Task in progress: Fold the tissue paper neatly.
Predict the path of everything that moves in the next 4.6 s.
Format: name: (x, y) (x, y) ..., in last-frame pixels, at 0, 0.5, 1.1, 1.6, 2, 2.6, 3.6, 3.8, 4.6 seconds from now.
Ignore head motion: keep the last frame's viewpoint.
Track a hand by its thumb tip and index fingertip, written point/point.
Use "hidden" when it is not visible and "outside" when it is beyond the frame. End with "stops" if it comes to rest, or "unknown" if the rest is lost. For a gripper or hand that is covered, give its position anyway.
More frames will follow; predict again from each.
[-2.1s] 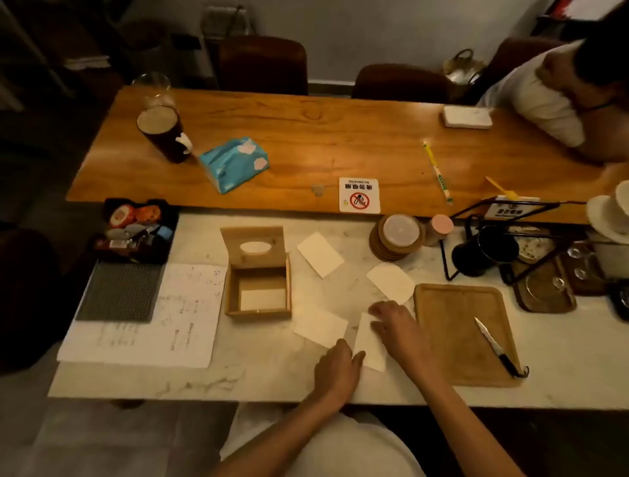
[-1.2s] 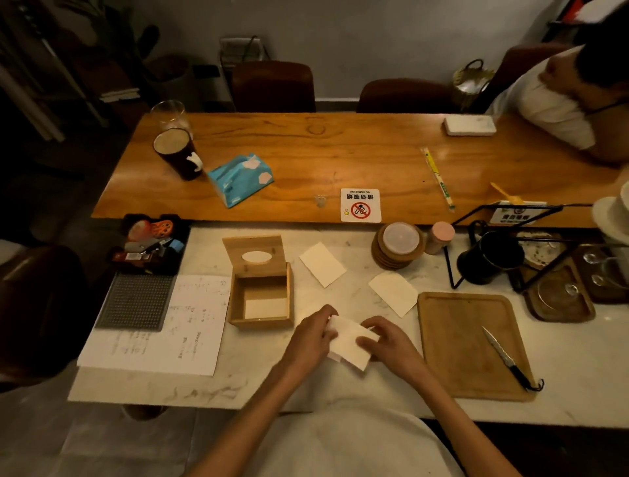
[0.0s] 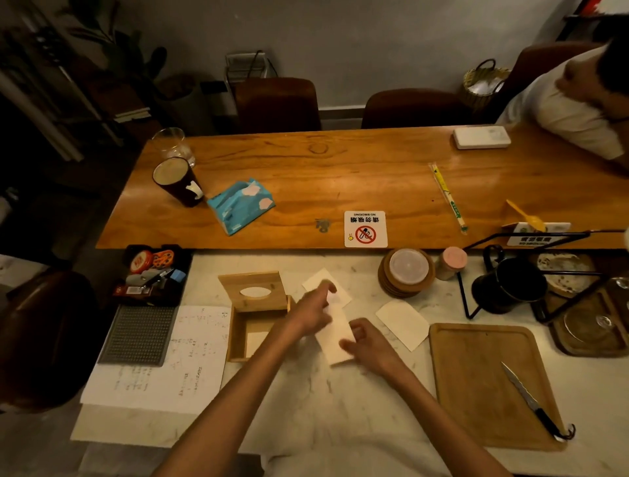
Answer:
folded white tissue: (334, 334) (330, 297) (386, 318) (396, 322) (369, 340) (365, 346) (367, 344) (368, 347) (370, 349)
left hand: (326, 314)/(333, 295) (320, 285)/(320, 265) (378, 312)/(370, 299) (391, 319)/(381, 301) (356, 342)/(360, 337) (352, 348)/(354, 335) (350, 347)/(357, 337) (352, 348)/(359, 340) (365, 349)/(368, 348)
right hand: (340, 342)/(345, 333) (334, 301)/(348, 288) (392, 324)/(402, 319) (405, 329)/(409, 310) (380, 343)/(377, 334) (378, 354)/(379, 328) (383, 348)/(374, 333) (382, 349)/(375, 341) (379, 352)/(372, 341)

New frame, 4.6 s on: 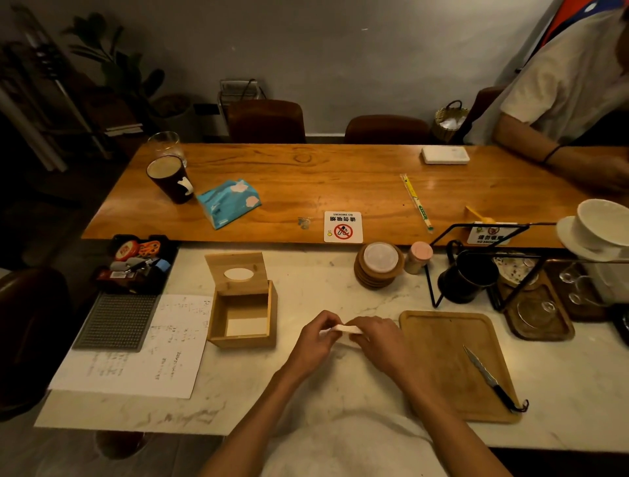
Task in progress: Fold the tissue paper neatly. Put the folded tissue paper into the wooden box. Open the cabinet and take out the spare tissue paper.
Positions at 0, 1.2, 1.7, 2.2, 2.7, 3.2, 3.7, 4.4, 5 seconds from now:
folded white tissue: (345, 329) (323, 328) (280, 295) (253, 324) (245, 326) (242, 328) (244, 325) (240, 323) (246, 323)
left hand: (340, 329)/(343, 327) (210, 311)/(214, 301) (215, 313)/(221, 296) (218, 319)/(225, 298) (217, 317)/(222, 297) (216, 314)/(220, 295) (214, 317)/(219, 297) (206, 325)/(206, 307) (205, 410)/(198, 376)
right hand: (352, 332)/(347, 323) (310, 322)/(312, 320) (268, 293)/(268, 283) (244, 320)/(238, 314) (239, 327)/(231, 303) (235, 331)/(230, 304) (235, 325)/(233, 304) (225, 329)/(226, 321) (299, 410)/(303, 377)

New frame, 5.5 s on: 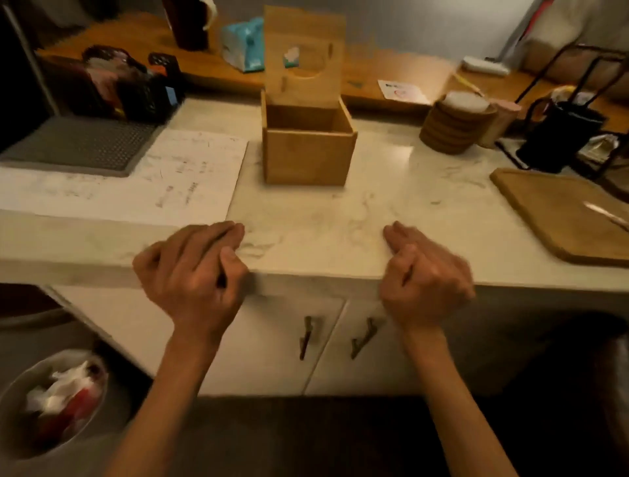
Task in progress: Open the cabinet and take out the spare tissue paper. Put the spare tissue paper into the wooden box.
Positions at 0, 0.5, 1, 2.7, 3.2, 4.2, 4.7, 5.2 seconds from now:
stack of spare white tissues: hidden hidden hidden (180, 292) (228, 416) (420, 460) outside (422, 205)
white cabinet door with metal handle: (231, 339) (231, 339) (235, 382) outside outside (210, 348) (182, 330) (182, 330)
left hand: (226, 238)/(239, 224) (224, 271)/(233, 239) (268, 354)/(275, 320) (49, 403)/(11, 373) outside (318, 338)/(266, 305) (246, 208)/(224, 291) (389, 202)/(349, 167)
right hand: (407, 235)/(389, 227) (389, 302)/(386, 278) (302, 418)/(291, 389) (178, 273)/(175, 282) (221, 433)/(225, 377) (420, 454)/(417, 428) (426, 467)/(373, 402) (444, 201)/(403, 210)

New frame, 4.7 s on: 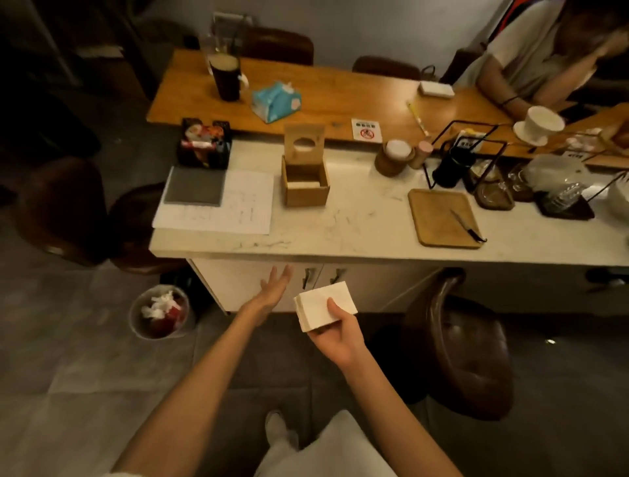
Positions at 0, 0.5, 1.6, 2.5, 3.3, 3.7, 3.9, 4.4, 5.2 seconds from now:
stack of spare white tissues: (325, 306) (337, 250) (336, 224) (334, 228) (356, 177) (354, 187) (353, 187) (310, 178) (310, 188)
left hand: (294, 260)/(280, 269) (326, 253)/(318, 238) (327, 232)/(316, 213) (326, 229)/(330, 219) (285, 178)/(280, 172) (294, 175)/(291, 165) (292, 178)/(291, 165) (291, 178)/(291, 164) (289, 185)/(290, 169)
right hand: (322, 301)/(320, 296) (340, 253)/(336, 246) (344, 216)/(358, 207) (340, 243)/(333, 224) (358, 171)/(342, 176) (356, 182)/(344, 184) (355, 182)/(345, 184) (310, 178)/(299, 167) (306, 185)/(308, 188)

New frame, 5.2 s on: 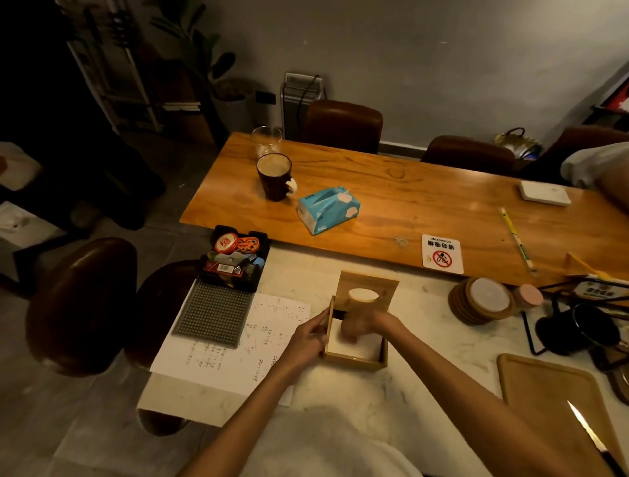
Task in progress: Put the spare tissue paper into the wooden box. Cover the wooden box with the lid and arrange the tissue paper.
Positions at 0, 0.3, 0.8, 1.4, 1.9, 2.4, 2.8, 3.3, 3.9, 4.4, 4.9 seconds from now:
wooden box lid with oval hole: (365, 294) (365, 294) (365, 294) (365, 294) (365, 294) (365, 294) (365, 294) (365, 294) (365, 294) (368, 302) (360, 331)
left hand: (325, 339)/(331, 309) (324, 338)/(330, 311) (323, 339)/(326, 316) (333, 347)/(338, 328) (336, 347)/(340, 317) (333, 349)/(325, 322) (329, 350)/(319, 317) (343, 348)/(337, 318) (342, 347)/(345, 320) (341, 263)/(358, 287) (344, 346)/(343, 298)
right hand: (349, 336)/(350, 339) (344, 340)/(348, 343) (350, 334)/(340, 332) (375, 356)/(374, 338) (367, 330)/(365, 327) (342, 336)/(339, 328) (336, 344)/(336, 344) (374, 346)/(373, 334) (375, 356)/(374, 328) (421, 289)/(388, 295) (380, 338)/(398, 300)

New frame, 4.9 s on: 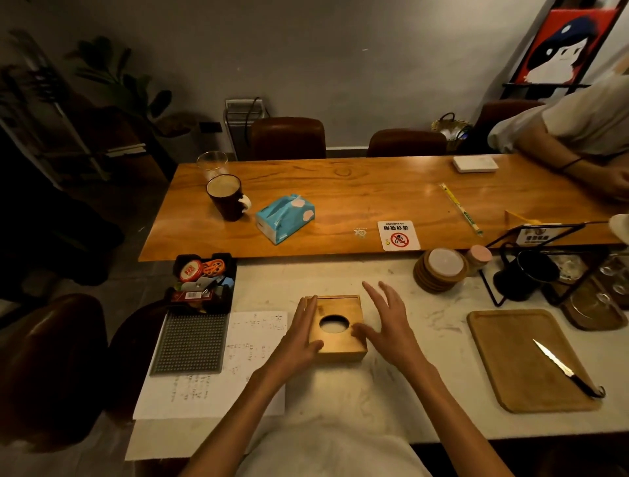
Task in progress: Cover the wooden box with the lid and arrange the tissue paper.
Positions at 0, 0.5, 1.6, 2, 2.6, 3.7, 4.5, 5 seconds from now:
stack of spare white tissues: (334, 327) hidden hidden hidden (323, 323) (332, 322) (331, 320) (334, 313)
left hand: (323, 341)/(313, 296) (324, 338)/(311, 298) (320, 341)/(311, 304) (320, 341)/(311, 304) (319, 342)/(310, 305) (330, 326)/(337, 311) (332, 324)/(331, 316) (328, 316)/(327, 318)
right hand: (355, 324)/(364, 285) (325, 313)/(329, 314) (327, 312)/(327, 311) (327, 317)/(325, 312) (332, 317)/(332, 319) (348, 327)/(346, 326) (340, 325)/(341, 322) (340, 321)/(339, 319)

